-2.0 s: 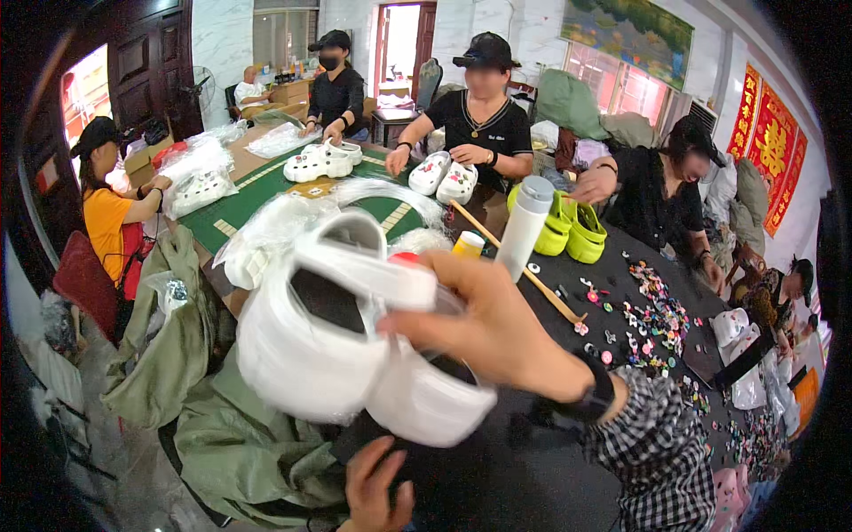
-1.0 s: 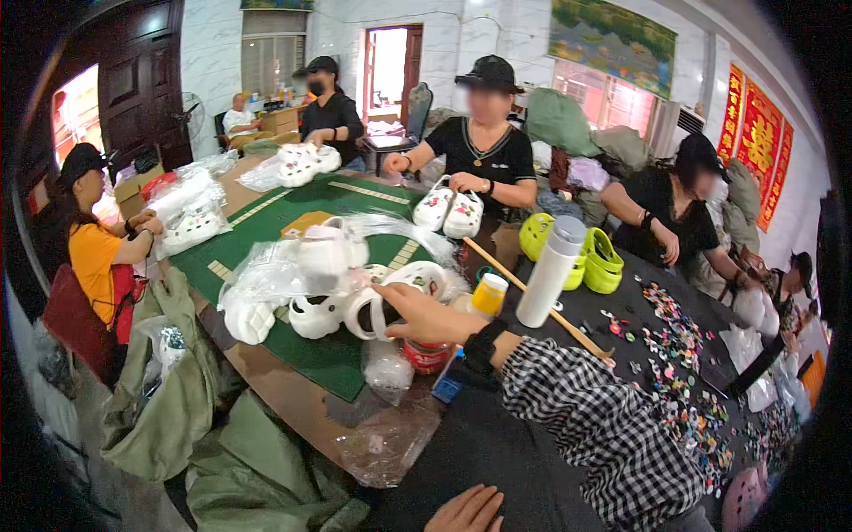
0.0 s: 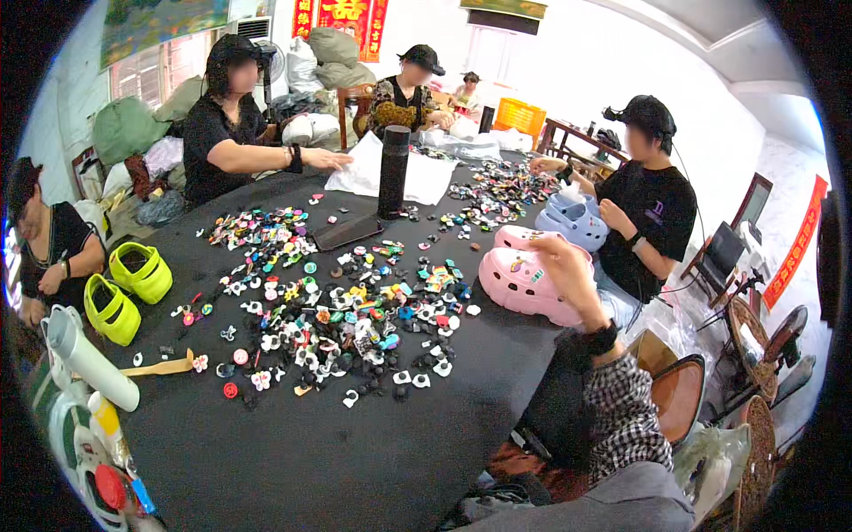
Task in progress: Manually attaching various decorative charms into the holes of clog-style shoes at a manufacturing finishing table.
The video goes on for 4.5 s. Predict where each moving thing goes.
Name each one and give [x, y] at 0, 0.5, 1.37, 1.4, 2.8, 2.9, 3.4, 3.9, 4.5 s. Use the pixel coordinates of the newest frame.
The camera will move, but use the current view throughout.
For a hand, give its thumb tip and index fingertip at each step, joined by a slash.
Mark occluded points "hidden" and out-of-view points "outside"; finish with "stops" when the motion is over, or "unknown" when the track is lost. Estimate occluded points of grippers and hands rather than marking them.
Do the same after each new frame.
pair of pink clogs: [532, 277] [534, 277] [528, 264] [520, 263] hidden hidden hidden hidden hidden
right hand: [539, 258]/[531, 247] [550, 266]/[551, 259] [557, 277]/[559, 271] [554, 276]/[554, 269] unknown

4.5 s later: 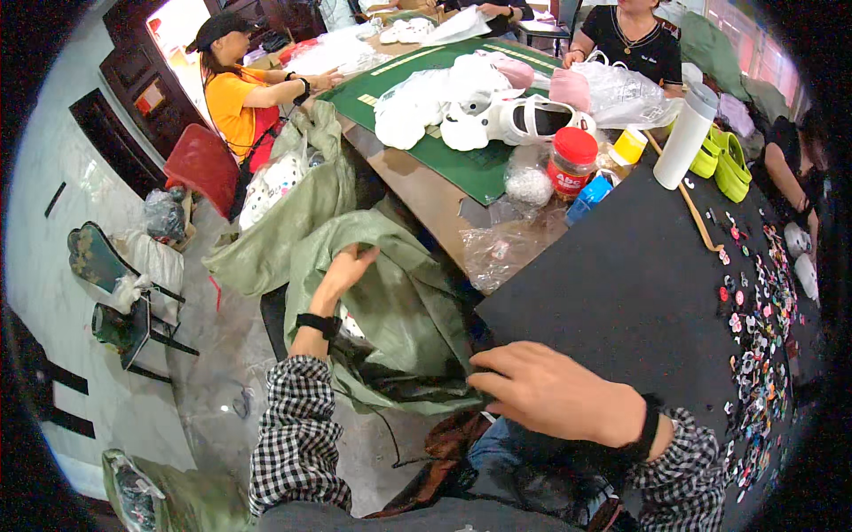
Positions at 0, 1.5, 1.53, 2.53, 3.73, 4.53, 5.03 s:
green woven sack: [386, 313] [371, 321] [374, 321] [358, 334] [361, 349] [363, 329] [353, 327]
left hand: [371, 252]/[366, 252] [414, 348]/[414, 334] [418, 349]/[418, 335] [354, 367]/[348, 347] [335, 379]/[328, 362] [410, 411]/[404, 394] [386, 404]/[385, 393]
right hand: [495, 408]/[479, 380] [438, 332]/[439, 333] [439, 334]/[440, 335] [428, 360]/[424, 354] [384, 393]/[388, 370] [383, 346]/[380, 339] [340, 384]/[360, 379]

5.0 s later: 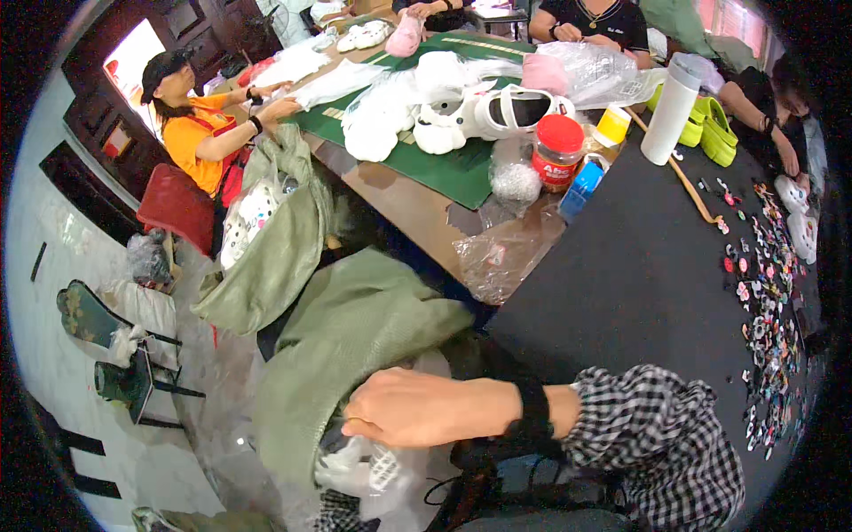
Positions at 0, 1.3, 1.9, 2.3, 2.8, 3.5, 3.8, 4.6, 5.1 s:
green woven sack: [353, 352] [344, 346] [344, 346] [344, 346] [344, 346] [434, 404] [347, 342] [350, 348] [430, 408]
white clog with donut and cartoon charms: [366, 472] [639, 336] [655, 344] [633, 328] [639, 324] [636, 320] [621, 317] [618, 318] [631, 336]
white clog with cactus and shell charms: hidden [691, 268] [703, 287] [679, 274] [673, 248] [684, 256] [675, 256] [674, 250] [685, 274]
clear plastic bag with barcode: [383, 479] [658, 321] [677, 338] [653, 323] [646, 309] [645, 312] [633, 310] [630, 313] [655, 329]
left hand: [402, 425]/[399, 414] [440, 392]/[439, 376] [586, 359]/[601, 321] [471, 346]/[458, 316] [460, 430]/[442, 408] [430, 390]/[436, 389] [230, 295]/[226, 276] [352, 371]/[339, 352] [480, 379]/[487, 361]
right hand: [354, 432]/[374, 421] [711, 394]/[710, 384] [678, 445]/[688, 439] [678, 444]/[688, 435] [693, 450]/[699, 432] [688, 455]/[697, 433] [677, 448]/[685, 429] [680, 441]/[687, 425] [679, 454]/[689, 444]

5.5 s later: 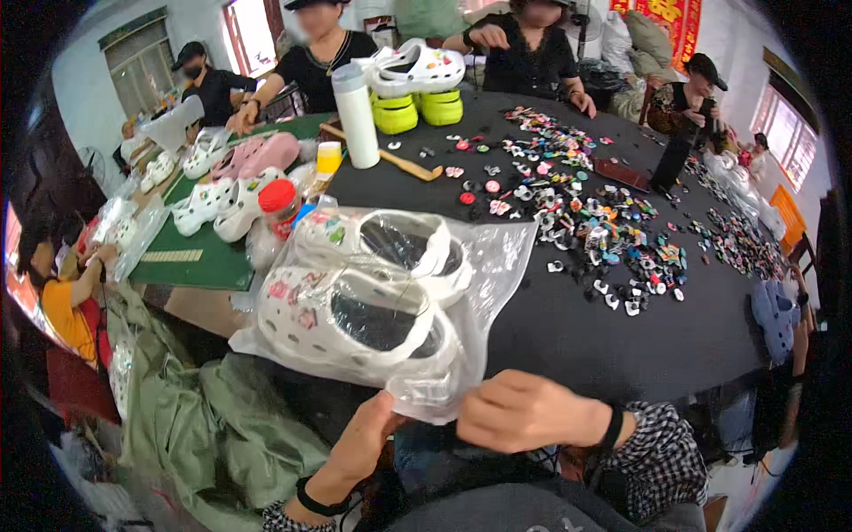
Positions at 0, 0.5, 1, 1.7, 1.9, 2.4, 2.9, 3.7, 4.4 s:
white clog with donut and cartoon charms: [357, 326] [357, 318] [346, 318] [354, 321] [351, 325] [347, 324] [350, 322] [435, 368] [486, 396]
white clog with cactus and shell charms: [383, 249] [386, 242] [378, 248] [394, 251] [387, 253] [386, 255] [393, 245] [485, 282] [512, 294]
clear plastic bag with barcode: [386, 306] [391, 302] [373, 306] [393, 309] [384, 315] [387, 304] [394, 307] [466, 333] [480, 345]
left hand: [396, 396]/[428, 395] [432, 457]/[440, 453] [427, 462]/[441, 464] [403, 451]/[400, 451] [393, 438]/[381, 411] [421, 378]/[422, 366] [377, 367]/[364, 331] [290, 322]/[278, 295] [327, 308]/[328, 319]
right hand: [482, 423]/[484, 419] [465, 452]/[462, 444] [526, 307]/[514, 298] [541, 246]/[545, 238] [538, 246]/[542, 237] [518, 316]/[514, 305] [427, 327]/[400, 277] [522, 384]/[516, 359] [577, 378]/[577, 354]

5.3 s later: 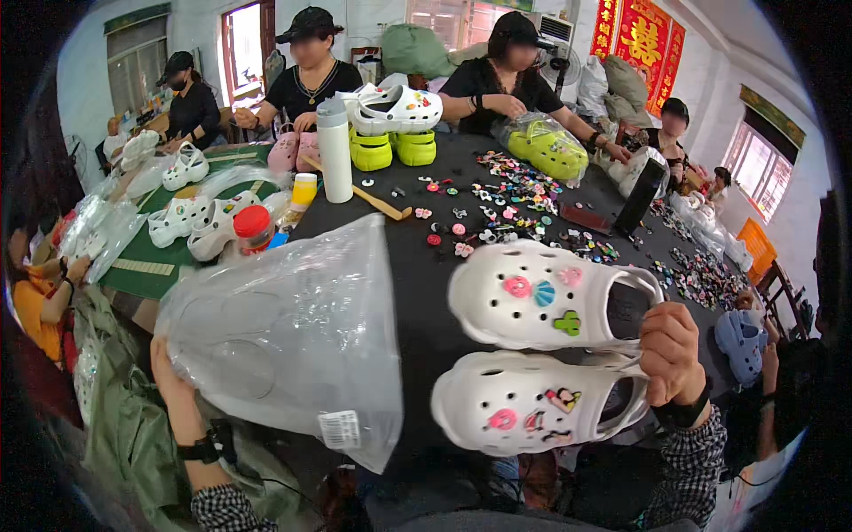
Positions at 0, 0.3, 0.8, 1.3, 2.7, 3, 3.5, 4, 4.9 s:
white clog with donut and cartoon charms: [539, 403] [535, 358] [430, 304] [412, 324] [384, 339] [389, 340] [381, 346] [386, 348] [382, 358]
white clog with cactus and shell charms: [552, 299] [588, 303] [503, 279] [506, 316] [471, 338] [470, 342] [483, 345] [488, 353] [469, 354]
clear plastic bag with barcode: [293, 339] [314, 334] [235, 197] [244, 225] stops
left hand: [165, 336]/[172, 327] [185, 297]/[184, 279] [211, 273]/[197, 248] [393, 385]/[398, 351] [452, 445]/[466, 413] [455, 447]/[465, 433] [452, 451]/[464, 432] [456, 455]/[465, 429] [456, 438]/[458, 396]
right hand: [638, 381]/[649, 364] [641, 359]/[651, 347] [511, 322]/[532, 324] [533, 368]/[531, 309] [488, 435]/[496, 417] [492, 449]/[493, 433] [501, 441]/[498, 438] [508, 427]/[505, 417] [445, 472]/[454, 457]

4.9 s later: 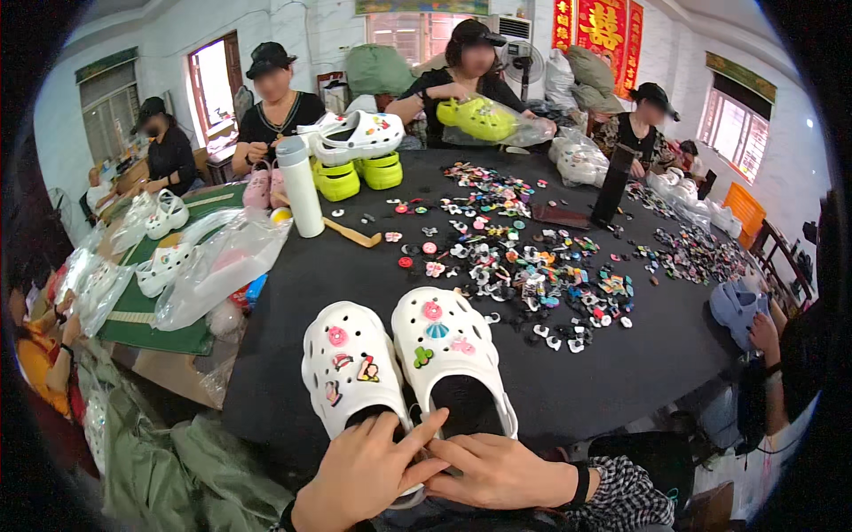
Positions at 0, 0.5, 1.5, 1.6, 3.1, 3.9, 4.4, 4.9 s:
white clog with donut and cartoon charms: [357, 386] [361, 379] [360, 377] [360, 376] [357, 333] [362, 314] stops
small shoe charm: hidden hidden hidden hidden hidden [524, 278] [520, 282] [504, 299]
left hand: [440, 456]/[437, 415] [434, 454]/[428, 413] [439, 454]/[432, 418] [439, 454]/[432, 418] [419, 420]/[421, 394] [405, 409]/[414, 383] [408, 406]/[414, 383] [412, 402]/[416, 379]
right hand: [437, 488]/[442, 474] [547, 319]/[544, 304] [503, 298]/[498, 284] [503, 298]/[497, 284] [512, 291]/[514, 277] [531, 281]/[525, 275] [528, 283]/[522, 275] [513, 294]/[506, 290]

